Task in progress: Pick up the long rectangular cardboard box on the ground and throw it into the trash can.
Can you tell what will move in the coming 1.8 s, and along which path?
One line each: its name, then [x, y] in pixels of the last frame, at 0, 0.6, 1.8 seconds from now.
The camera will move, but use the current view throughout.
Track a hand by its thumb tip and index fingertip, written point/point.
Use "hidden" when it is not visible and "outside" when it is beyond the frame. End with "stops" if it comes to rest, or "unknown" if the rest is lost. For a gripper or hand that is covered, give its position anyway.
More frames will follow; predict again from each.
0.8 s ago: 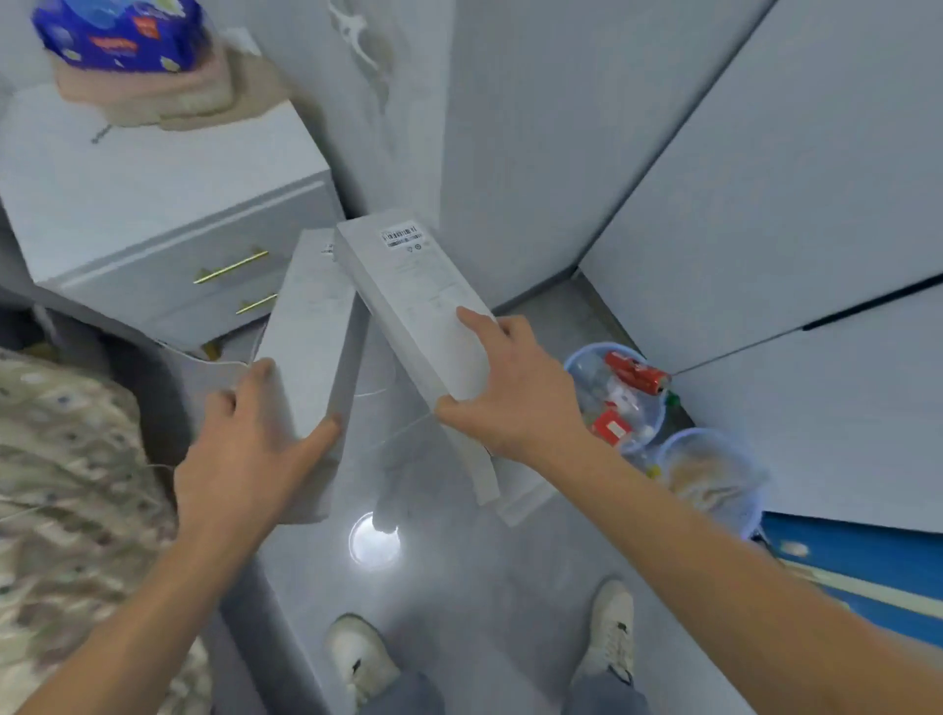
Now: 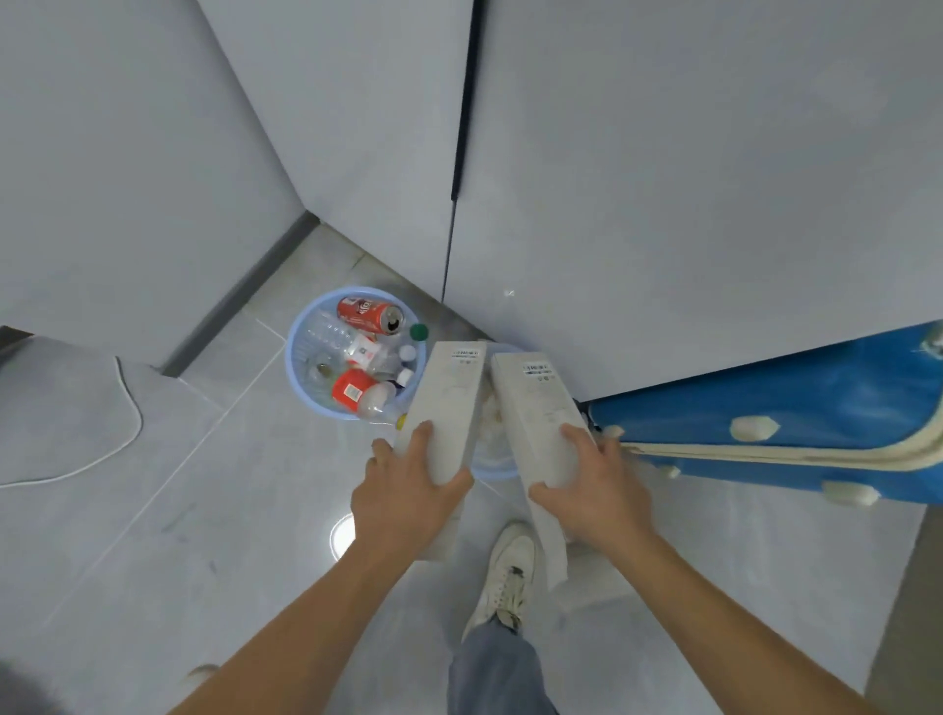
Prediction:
long white cardboard box: [439, 439] [461, 450] [492, 459]
long white cardboard box with open flap: [550, 447] [527, 437] [540, 452]
left hand: [468, 461]/[425, 422] [486, 489]/[449, 435] [524, 470]/[487, 433]
right hand: [531, 481]/[567, 424] [500, 455]/[529, 435] [524, 456]/[543, 431]

